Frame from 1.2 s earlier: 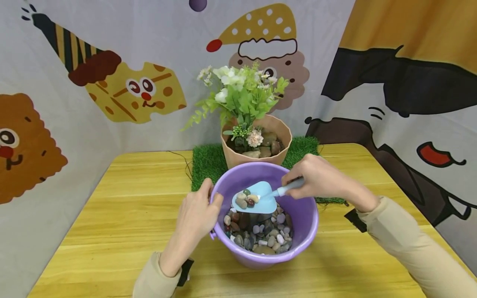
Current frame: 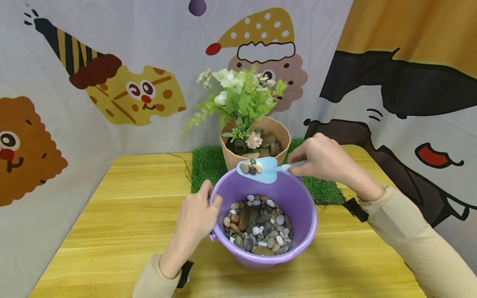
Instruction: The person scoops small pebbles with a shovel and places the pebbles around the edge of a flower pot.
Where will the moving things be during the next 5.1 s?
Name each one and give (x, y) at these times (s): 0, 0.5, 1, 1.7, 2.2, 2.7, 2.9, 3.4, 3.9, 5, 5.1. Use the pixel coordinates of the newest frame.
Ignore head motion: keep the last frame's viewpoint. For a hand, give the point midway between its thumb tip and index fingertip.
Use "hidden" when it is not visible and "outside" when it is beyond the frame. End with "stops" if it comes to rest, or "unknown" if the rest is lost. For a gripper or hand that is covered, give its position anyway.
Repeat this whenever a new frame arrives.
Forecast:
light blue shovel: (269, 170) (266, 160) (262, 152) (254, 149) (254, 150) (250, 149) (251, 147) (263, 161) (271, 189) (265, 214) (264, 214)
scoopful of small mixed pebbles: (250, 167) (250, 156) (245, 150) (244, 149) hidden hidden hidden hidden hidden hidden hidden
right hand: (291, 170) (285, 159) (277, 153) (260, 136) (264, 138) (264, 137) (265, 140) (284, 164) (295, 192) (281, 210) (280, 210)

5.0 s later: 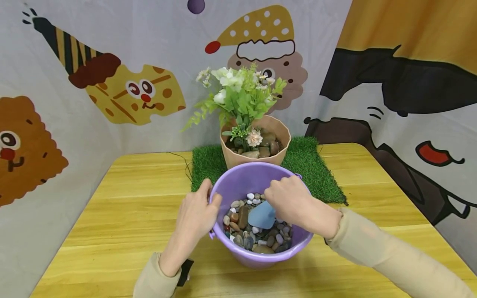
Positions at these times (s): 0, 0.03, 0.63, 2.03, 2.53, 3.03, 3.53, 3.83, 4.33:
light blue shovel: (265, 213) (264, 213) (264, 215) (255, 219) (253, 218) (254, 218) (256, 219) (257, 220) (263, 214)
scoopful of brown, red and pale pebbles: (240, 218) (240, 218) (243, 217) (234, 221) (231, 222) (231, 222) (232, 224) (234, 225) (238, 218)
right hand: (280, 209) (280, 209) (280, 213) (275, 215) (270, 214) (269, 213) (272, 210) (274, 211) (281, 205)

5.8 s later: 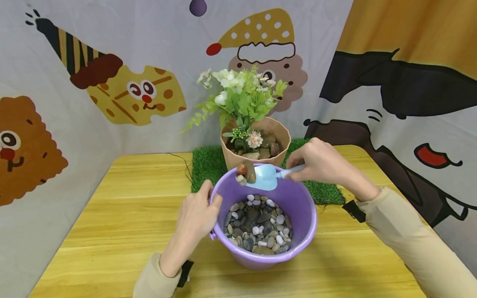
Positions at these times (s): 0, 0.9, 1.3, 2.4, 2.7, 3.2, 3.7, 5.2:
light blue shovel: (268, 176) (261, 158) (256, 154) (252, 150) (250, 149) (248, 146) (253, 153) (274, 202)
scoopful of brown, red and pale pebbles: (246, 173) (239, 151) (236, 147) (233, 142) (234, 141) hidden hidden hidden
right hand: (289, 175) (276, 158) (270, 153) (265, 152) (262, 150) (259, 147) (267, 155) (296, 199)

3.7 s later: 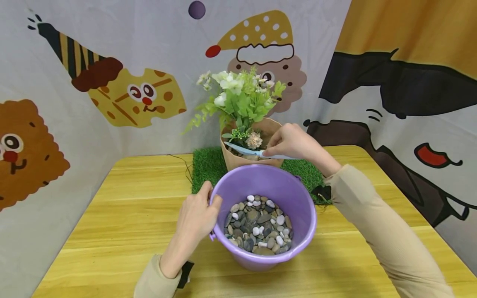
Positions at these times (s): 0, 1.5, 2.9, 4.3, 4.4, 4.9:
light blue shovel: (253, 153) (274, 202) (268, 216) (259, 221) (259, 222) (263, 231)
right hand: (267, 155) (296, 199) (284, 205) (270, 214) (270, 215) (274, 219)

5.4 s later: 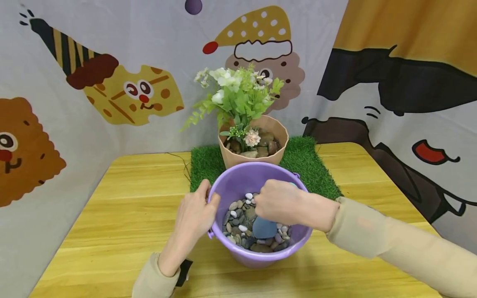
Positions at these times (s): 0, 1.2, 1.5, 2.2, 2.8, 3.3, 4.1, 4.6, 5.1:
light blue shovel: (265, 224) (271, 223) (264, 231) (259, 229) (251, 220) (252, 208) (261, 189) (260, 172) (255, 155)
scoopful of gray and pale pebbles: hidden hidden hidden (242, 242) (233, 232) (229, 215) (237, 193) (235, 174) (231, 153)
right hand: (272, 210) (290, 215) (284, 224) (273, 223) (272, 213) (272, 201) (284, 185) (277, 169) (276, 155)

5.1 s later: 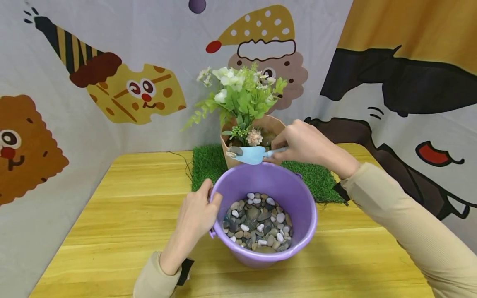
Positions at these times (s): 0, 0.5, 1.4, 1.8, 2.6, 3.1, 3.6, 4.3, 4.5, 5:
light blue shovel: (258, 155) (256, 147) (248, 141) (247, 141) (249, 150) (259, 180) (266, 209) (265, 220) stops
scoopful of gray and pale pebbles: (234, 152) (234, 144) (231, 136) hidden hidden hidden hidden hidden hidden hidden
right hand: (279, 155) (268, 148) (257, 143) (256, 141) (262, 154) (280, 181) (287, 206) (285, 216) (284, 216) (279, 215)

